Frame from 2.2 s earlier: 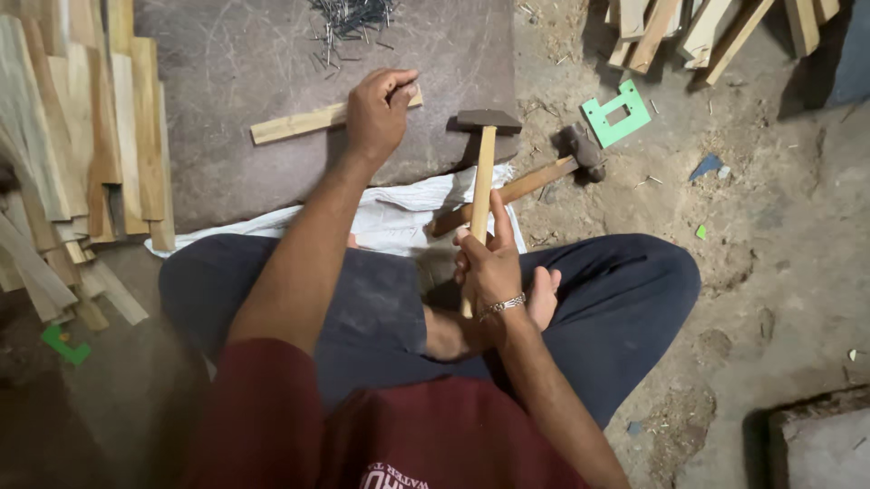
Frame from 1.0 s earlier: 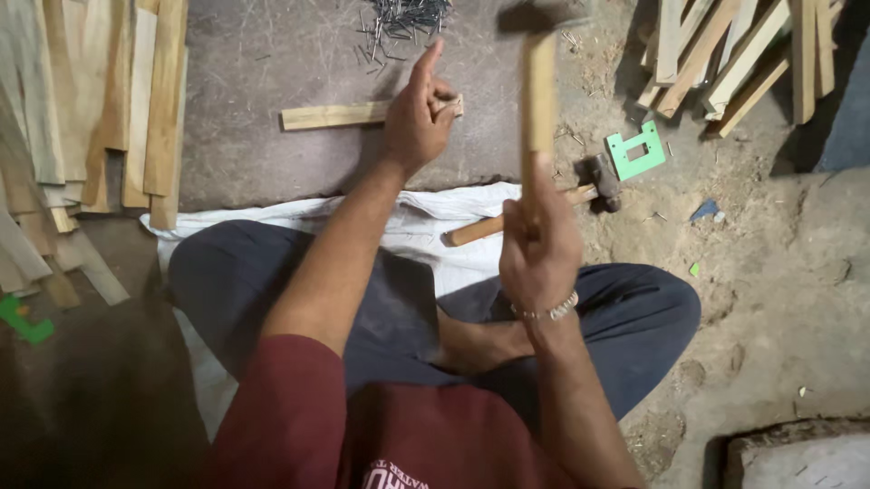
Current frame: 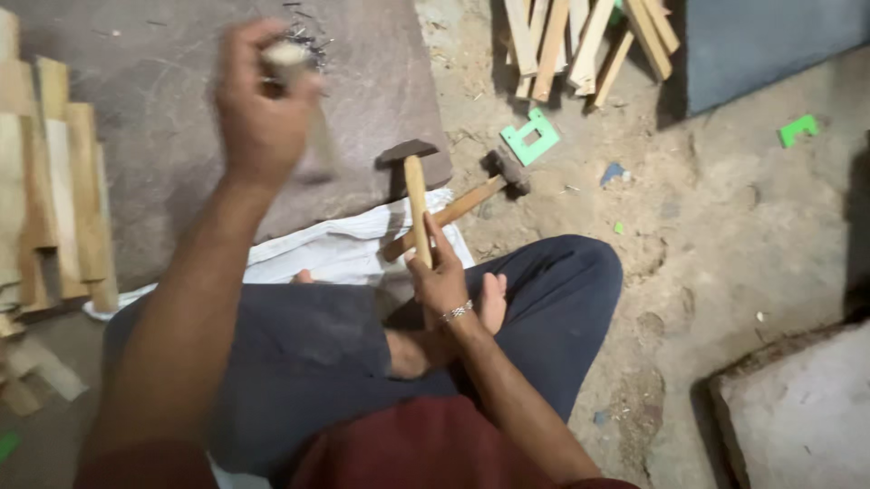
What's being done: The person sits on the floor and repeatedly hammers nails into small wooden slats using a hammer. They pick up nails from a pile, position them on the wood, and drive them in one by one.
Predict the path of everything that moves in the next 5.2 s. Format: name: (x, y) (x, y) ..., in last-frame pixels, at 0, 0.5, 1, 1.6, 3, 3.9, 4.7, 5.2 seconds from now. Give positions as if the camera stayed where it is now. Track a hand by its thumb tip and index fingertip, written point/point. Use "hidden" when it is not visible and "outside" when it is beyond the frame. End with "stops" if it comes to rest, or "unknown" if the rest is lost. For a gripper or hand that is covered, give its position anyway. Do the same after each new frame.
hammer with pale wooden handle: (417, 206) (445, 209) (441, 211) (429, 198) (427, 203) (413, 114) (428, 210) (427, 231)
pale wooden slat: (302, 109) (304, 154) (277, 154) (277, 154) (289, 144) (275, 146) (295, 146) (534, 32)
left hand: (297, 82)/(280, 57) (285, 141)/(272, 138) (281, 98)/(283, 98) (309, 104)/(308, 93) (359, 124)/(358, 116) (359, 130)/(329, 78) (306, 160)/(301, 139) (484, 36)/(471, 20)
right hand: (410, 259)/(430, 217) (425, 257)/(456, 213) (424, 259)/(448, 217) (415, 244)/(438, 197) (413, 257)/(438, 211) (415, 205)/(425, 161) (410, 250)/(438, 211) (411, 246)/(433, 222)

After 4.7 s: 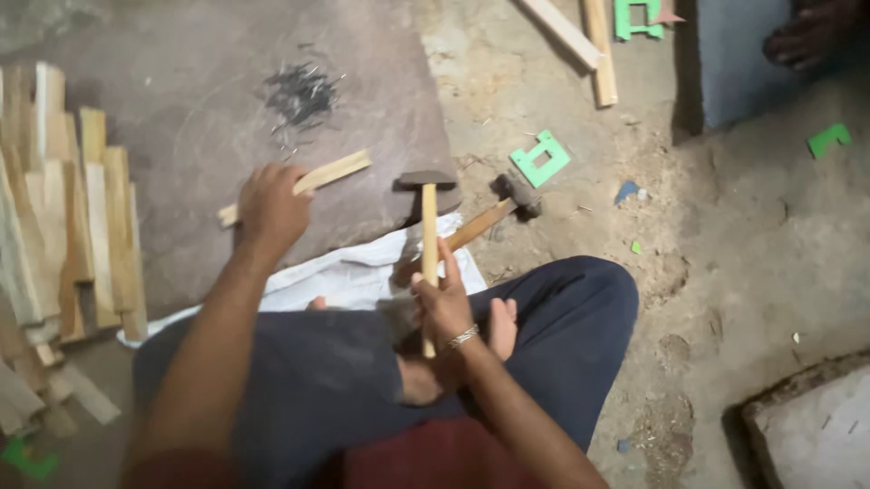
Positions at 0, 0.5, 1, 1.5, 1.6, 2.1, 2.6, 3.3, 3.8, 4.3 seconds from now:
hammer with pale wooden handle: (430, 238) (430, 258) (427, 242) (427, 239) (428, 238) (438, 230) (436, 230) (402, 208) (420, 241) (421, 240)
pale wooden slat: (296, 187) (525, 63) (559, 87) hidden hidden hidden hidden hidden hidden hidden
golden-brown wooden slat: hidden hidden (67, 208) (121, 192) (159, 169) (284, 187) (257, 194) stops
left hand: (309, 195)/(304, 175) (477, 67)/(463, 52) (137, 202)/(103, 194) (155, 191)/(167, 189) (193, 176)/(206, 173) (307, 190)/(300, 176) (272, 137)/(267, 138) (326, 170)/(325, 167) (348, 152)/(346, 147) (348, 156)/(346, 149)
right hand: (414, 279)/(440, 238) (415, 274)/(436, 248) (414, 279)/(443, 240) (414, 278)/(439, 234) (414, 276)/(441, 234) (422, 263)/(451, 229) (418, 268)/(448, 231) (394, 258)/(416, 210) (417, 282)/(422, 245) (419, 279)/(428, 244)

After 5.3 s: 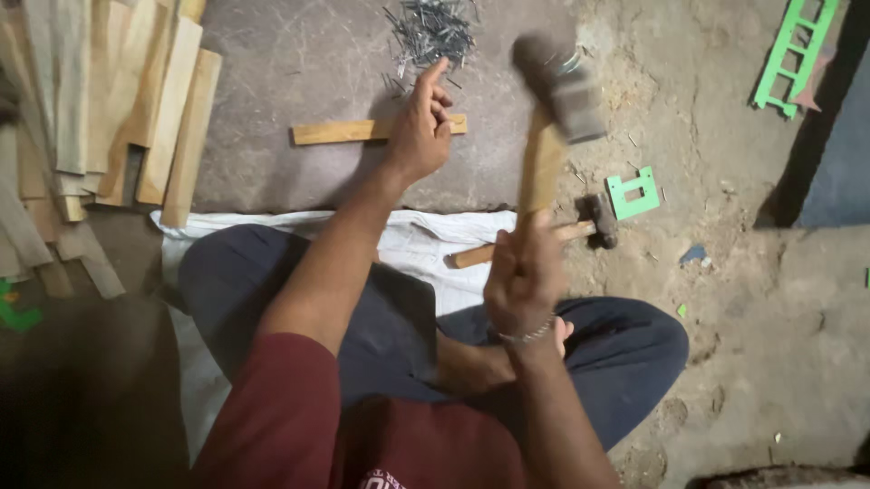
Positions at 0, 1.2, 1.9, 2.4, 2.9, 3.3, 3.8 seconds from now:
hammer with pale wooden handle: (541, 177) (504, 213) (508, 202) (504, 206) (512, 185) (510, 214) (508, 210)
golden-brown wooden slat: (379, 130) (386, 133) (408, 115) (408, 115) (408, 115) (399, 124) (404, 117)
left hand: (446, 120)/(442, 62) (340, 84)/(307, 69) (422, 67)/(416, 58) (411, 48)/(406, 45) (441, 132)/(441, 124) (459, 108)/(458, 104) (463, 113)/(462, 103)
right hand: (506, 233)/(540, 204) (484, 242)/(517, 211) (485, 238)/(516, 213) (480, 246)/(513, 216) (489, 226)/(521, 185) (487, 262)/(515, 229) (484, 261)/(514, 229)

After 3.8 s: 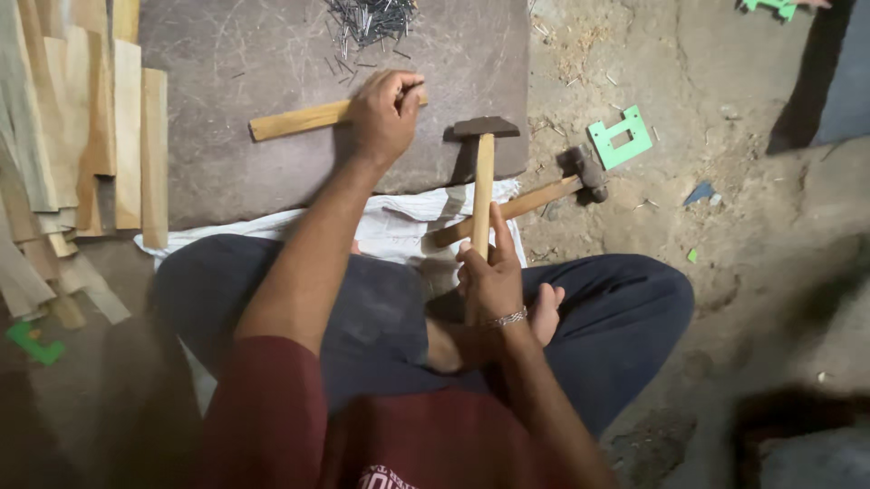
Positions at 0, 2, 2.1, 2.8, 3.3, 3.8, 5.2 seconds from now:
hammer with pale wooden handle: (483, 190) (467, 197) (466, 238) (476, 204) (481, 198) (495, 198) (509, 196)
golden-brown wooden slat: (339, 113) (586, 55) (603, 54) (740, 41) stops
light yellow wooden slat: hidden hidden hidden (31, 92) (199, 63) (394, 134) (364, 115)
left hand: (418, 94)/(414, 84) (525, 9)/outside unknown
right hand: (463, 248)/(494, 209) (450, 242)/(474, 203) (447, 244)/(472, 205) (458, 243)/(486, 203) (462, 239)/(488, 202) (476, 237)/(505, 201) (484, 235)/(517, 203)

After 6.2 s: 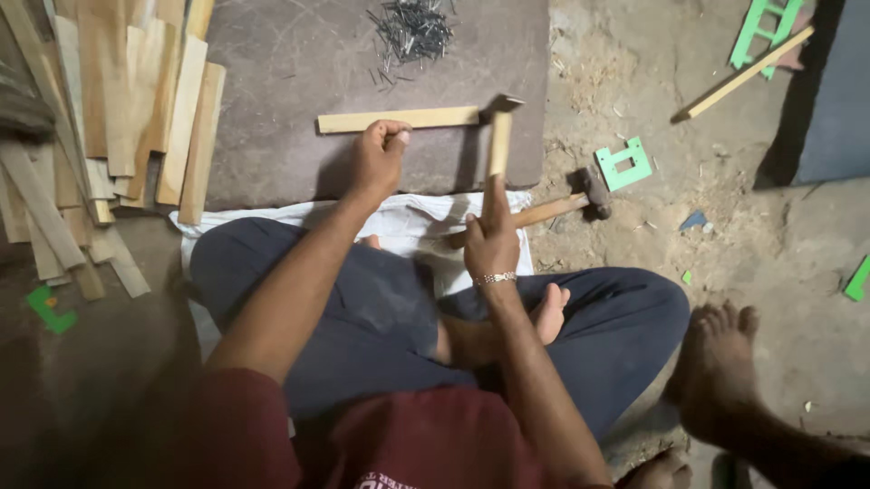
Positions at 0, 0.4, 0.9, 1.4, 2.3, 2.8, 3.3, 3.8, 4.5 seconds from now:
hammer with pale wooden handle: (498, 160) (494, 193) (496, 199) (502, 153) (483, 158) (505, 206) (512, 208) (507, 207) (496, 174)
light yellow wooden slat: (400, 120) (373, 123) (378, 120) (371, 119) (369, 120) (420, 115) (411, 134) (400, 133) (400, 133)
left hand: (407, 138)/(407, 133) (442, 116)/(442, 107) (448, 111)/(448, 104) (448, 119)/(443, 83) (441, 117)/(428, 74) (463, 109)/(453, 83) (360, 130)/(345, 117) (380, 85)/(368, 88) (380, 72)/(380, 77)
right hand: (473, 221)/(503, 183) (472, 241)/(503, 207) (477, 242)/(505, 210) (484, 228)/(508, 186) (471, 227)/(490, 186) (480, 248)/(516, 212) (483, 248)/(521, 215) (479, 250)/(516, 214) (470, 218)/(502, 181)

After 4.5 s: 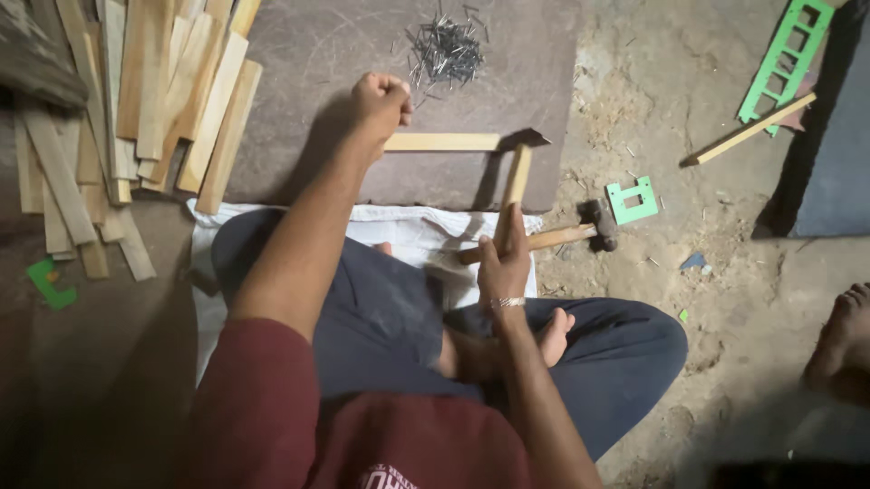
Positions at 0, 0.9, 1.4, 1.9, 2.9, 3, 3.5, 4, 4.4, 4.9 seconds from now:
hammer with pale wooden handle: (515, 193) (516, 225) (517, 228) (517, 223) (516, 224) (516, 224) (543, 174) (575, 159) (514, 186) (518, 236)
light yellow wooden slat: (428, 141) (428, 141) (428, 141) (428, 141) (423, 150) (425, 150) (414, 147) (414, 141) (410, 145) (448, 132)
left hand: (406, 84)/(405, 89) (418, 85)/(420, 73) (410, 72)/(411, 58) (427, 89)/(428, 81) (475, 136)/(477, 129) (476, 137)/(478, 130) (479, 143)/(477, 105) (470, 144)/(469, 95) (465, 147)/(467, 100) (425, 143)/(424, 128)
right hand: (487, 234)/(521, 200) (488, 263)/(525, 231) (490, 264)/(524, 233) (494, 262)/(520, 232) (490, 269)/(523, 235) (489, 270)/(522, 236) (512, 251)/(540, 214) (527, 246)/(560, 213) (495, 253)/(519, 215) (492, 269)/(521, 243)

